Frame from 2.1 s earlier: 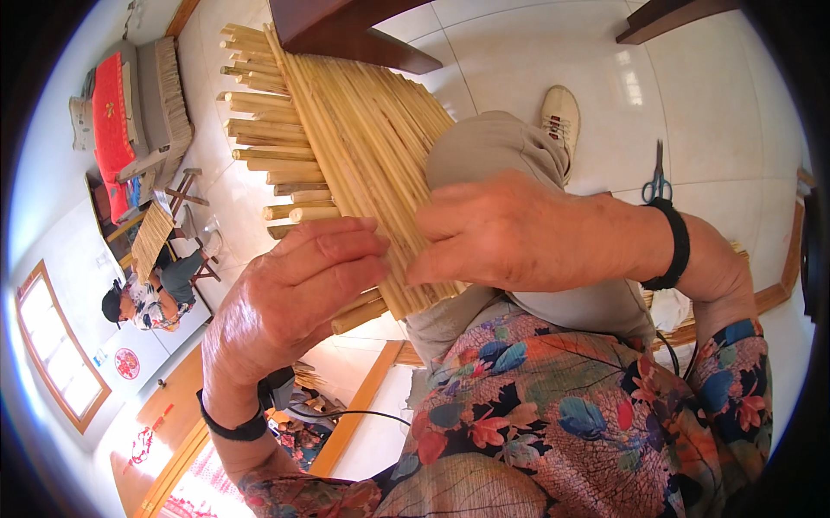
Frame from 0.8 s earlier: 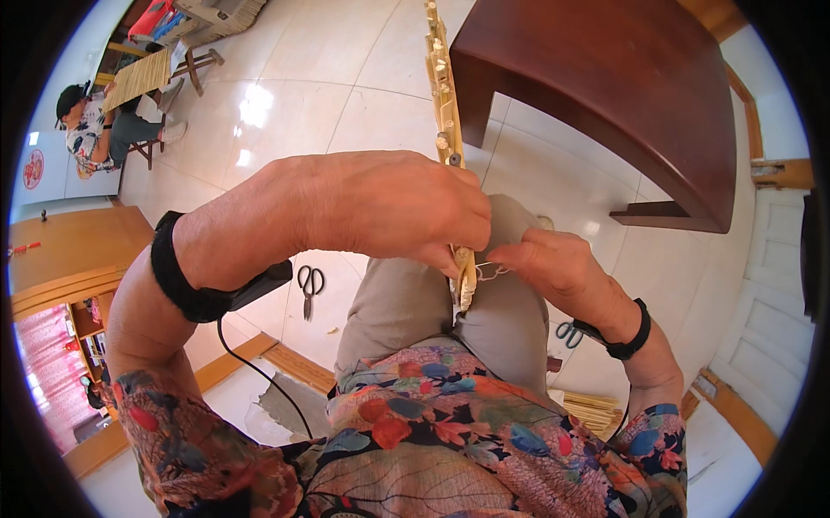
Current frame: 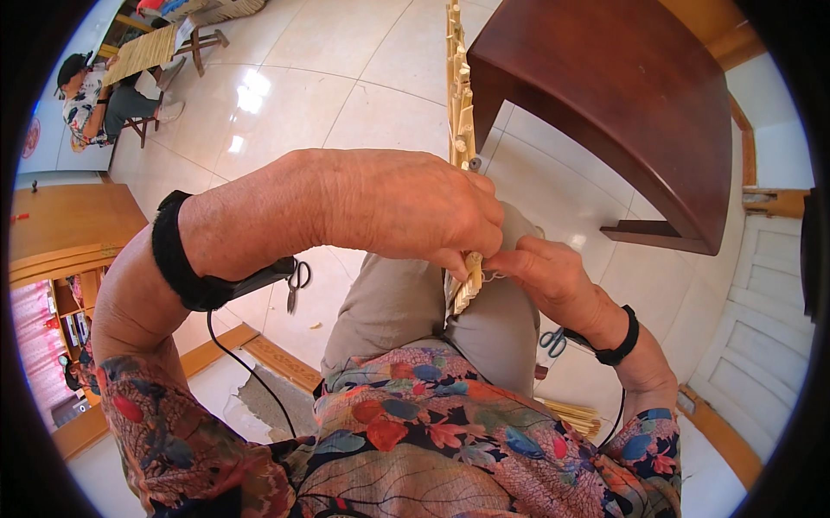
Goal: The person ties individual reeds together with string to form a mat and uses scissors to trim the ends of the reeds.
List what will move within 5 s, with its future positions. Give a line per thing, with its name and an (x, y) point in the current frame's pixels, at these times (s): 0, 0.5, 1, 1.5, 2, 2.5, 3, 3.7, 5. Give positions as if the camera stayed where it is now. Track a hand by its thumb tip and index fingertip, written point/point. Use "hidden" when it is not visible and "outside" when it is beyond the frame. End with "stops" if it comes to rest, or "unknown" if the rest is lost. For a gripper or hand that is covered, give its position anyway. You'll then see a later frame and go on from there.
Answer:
reed mat: (462, 129) (459, 129) (456, 130) (454, 116) (447, 115) (445, 119) (454, 122) (473, 117) (616, 289)
white string with needle: (493, 275) (493, 276) hidden hidden hidden hidden hidden (455, 256) (480, 29)
left hand: (448, 277)/(480, 249) (454, 278)/(481, 249) (459, 275)/(478, 249) (475, 266)/(482, 242) (476, 268)/(477, 243) (472, 271)/(482, 245) (469, 272)/(494, 246) (463, 250)/(475, 208) (324, 132)/(385, 109)
right hand: (512, 275)/(492, 263) (507, 276)/(490, 266) (497, 276)/(490, 266) (517, 273)/(508, 261) (521, 274)/(508, 259) (510, 269)/(508, 244) (493, 275)/(497, 223) (468, 290)/(493, 233) (490, 119)/(487, 36)

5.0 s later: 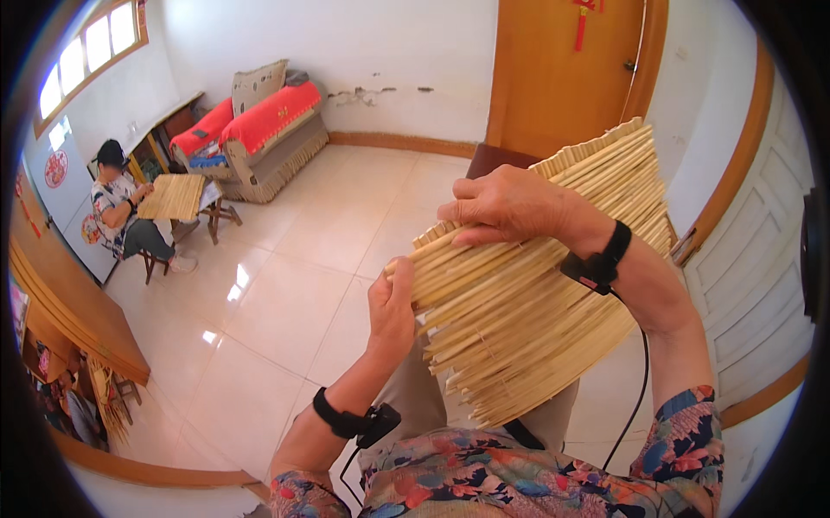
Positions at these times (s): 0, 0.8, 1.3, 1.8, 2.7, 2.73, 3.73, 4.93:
reed mat: (532, 295) (506, 304) (500, 310) (494, 308) (496, 285) (497, 283) (551, 232) (558, 239)
white string with needle: (458, 214) (405, 251) (393, 221) (430, 218) (449, 246) (449, 243) (494, 234) (536, 233)
left hand: (398, 260)/(418, 255) (398, 260)/(411, 265) (400, 261)/(412, 271) (401, 264)/(407, 273) (420, 258)/(424, 247) (423, 257)/(427, 246) (474, 266)/(471, 250) (507, 287)/(495, 255)
right hand: (461, 243)/(455, 219) (417, 255)/(420, 250) (403, 209)/(403, 203) (479, 169)/(480, 186) (482, 251)/(476, 245) (480, 252)/(475, 244) (521, 252)/(508, 234) (557, 269)/(558, 262)

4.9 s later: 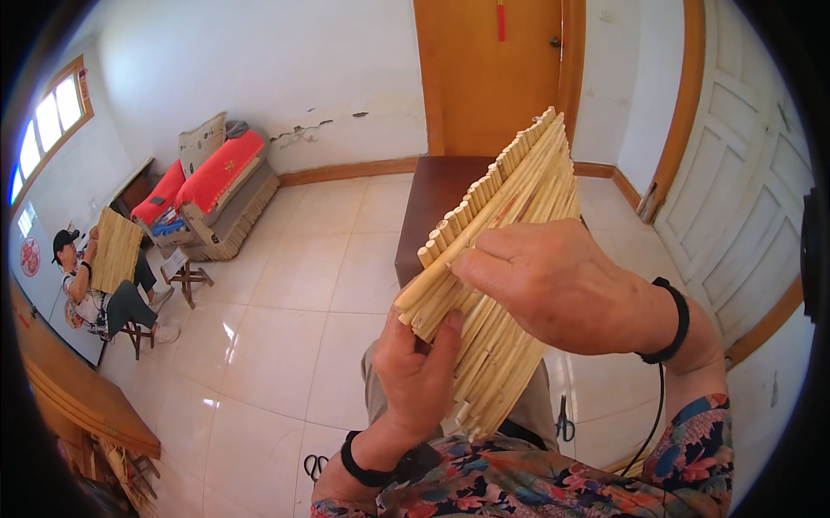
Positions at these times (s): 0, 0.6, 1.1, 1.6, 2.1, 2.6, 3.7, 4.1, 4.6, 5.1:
reed mat: (499, 246) (467, 249) (356, 283) (366, 395) (390, 395) (389, 358) (404, 351) (469, 327) (427, 318) (424, 314)
white string with needle: (464, 250) (463, 262) hidden hidden hidden (465, 367) (478, 362) (472, 343) (486, 287) (470, 304)
left hand: (452, 312)/(432, 281) (402, 270)/(393, 244) (378, 371)/(374, 327) (424, 444)/(430, 405) (416, 424)/(433, 396) (445, 359)/(453, 344) (479, 353)/(469, 345) (464, 331)/(456, 323) (428, 293)/(421, 292) (419, 287)/(413, 285)
right hand: (498, 285)/(497, 276) (504, 269)/(497, 225) (422, 271)/(401, 241) (438, 373)/(419, 372) (462, 399)/(444, 402) (482, 366)/(478, 368) (488, 364)/(481, 359) (493, 355)/(487, 355) (547, 278)/(534, 271) (510, 323)/(494, 325)

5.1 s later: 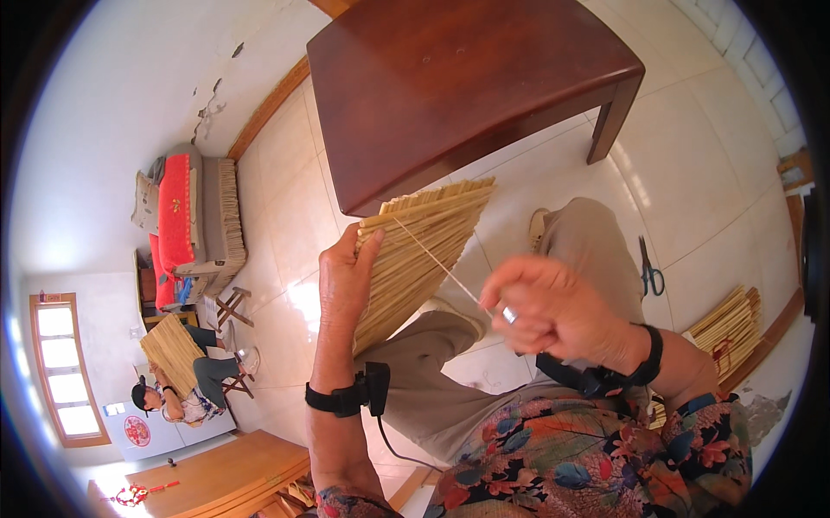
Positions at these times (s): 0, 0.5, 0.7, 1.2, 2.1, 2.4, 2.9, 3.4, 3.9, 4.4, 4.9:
reed mat: (409, 259) (413, 264) (410, 270) (409, 272) (418, 272) (455, 287) (451, 326) (445, 314) stops
white string with needle: (441, 265) (416, 241) (410, 237) (402, 239) (419, 246) (475, 287) hidden hidden hidden hidden hidden
left hand: (381, 233)/(376, 228) (393, 235)/(388, 228) (395, 240)/(388, 228) (388, 245)/(383, 235) (402, 258)/(395, 241) (452, 302)/(446, 277) (494, 358)/(489, 328) (495, 354)/(490, 324) (486, 353)/(483, 322) stops
right hand: (509, 290)/(485, 302) (444, 265)/(439, 271) (431, 238)/(422, 231) (421, 238)/(411, 227) (429, 243)/(427, 239) (488, 289)/(481, 288) (538, 338)/(524, 332) (545, 333)/(527, 324) (531, 329)/(516, 319) (526, 325)/(514, 323) (519, 323)/(514, 327)

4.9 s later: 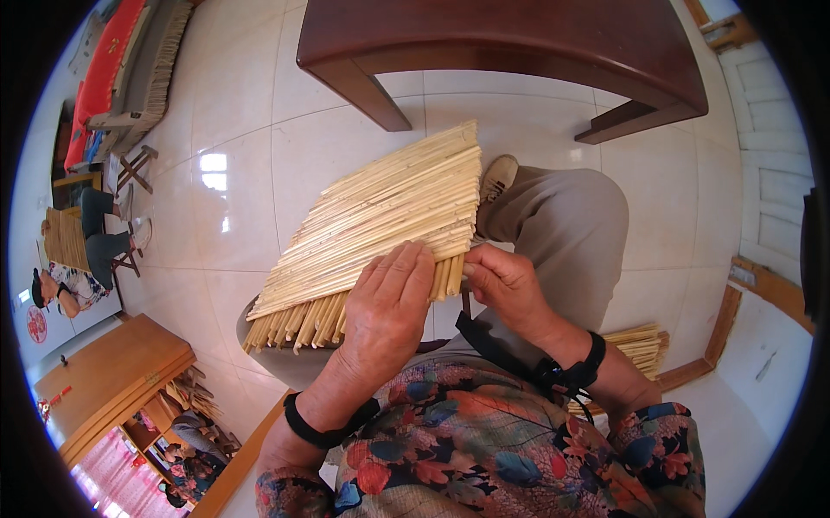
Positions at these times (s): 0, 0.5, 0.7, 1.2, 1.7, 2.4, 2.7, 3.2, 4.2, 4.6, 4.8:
reed mat: (373, 233) (370, 233) (370, 231) (371, 226) (366, 234) (364, 241) (363, 243) (362, 243) (338, 260) stops
left hand: (419, 289)/(423, 252) (423, 286)/(426, 247) (418, 282)/(424, 243) (414, 273)/(428, 237) (418, 279)/(428, 242) (431, 275)/(439, 244) (433, 280)/(439, 241) (433, 278)/(439, 243) (407, 317)/(424, 295) (414, 322)/(420, 310) (409, 324)/(419, 311)
right hand: (465, 268)/(455, 270) (466, 261)/(455, 263) (473, 260)/(464, 262) (467, 251)/(456, 256) (464, 251)/(459, 265) (480, 228)/(457, 242) (467, 222)/(452, 245) (465, 224)/(449, 242) (474, 267)/(482, 245) (438, 295)/(451, 287) (435, 292)/(448, 288)

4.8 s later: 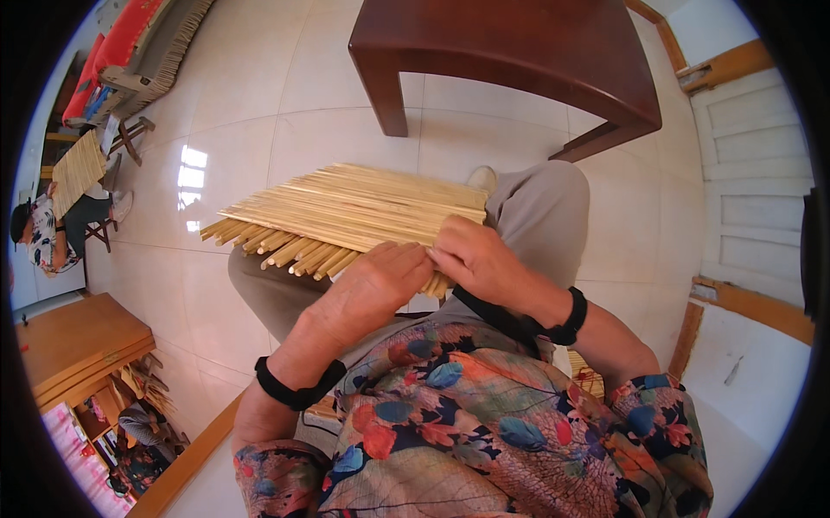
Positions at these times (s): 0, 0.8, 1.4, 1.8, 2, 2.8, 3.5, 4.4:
reed mat: (353, 220) (349, 217) (338, 214) stops
white string with needle: hidden (483, 196) (393, 277) (406, 280) (411, 283) (404, 288) (398, 291) hidden
left hand: (409, 284)/(420, 271) (396, 295)/(410, 275) (370, 319)/(379, 294) (384, 308)/(390, 281) (383, 312)/(391, 283) (378, 314)/(389, 288) (379, 317)/(387, 291) (377, 322)/(385, 297)
right hand: (435, 255)/(446, 254) (486, 80)/(492, 110) (423, 285)/(399, 273) (422, 292)/(418, 287) (422, 299)/(415, 292) (415, 306)/(411, 291) (412, 301)/(413, 294) (406, 306)/(410, 305)

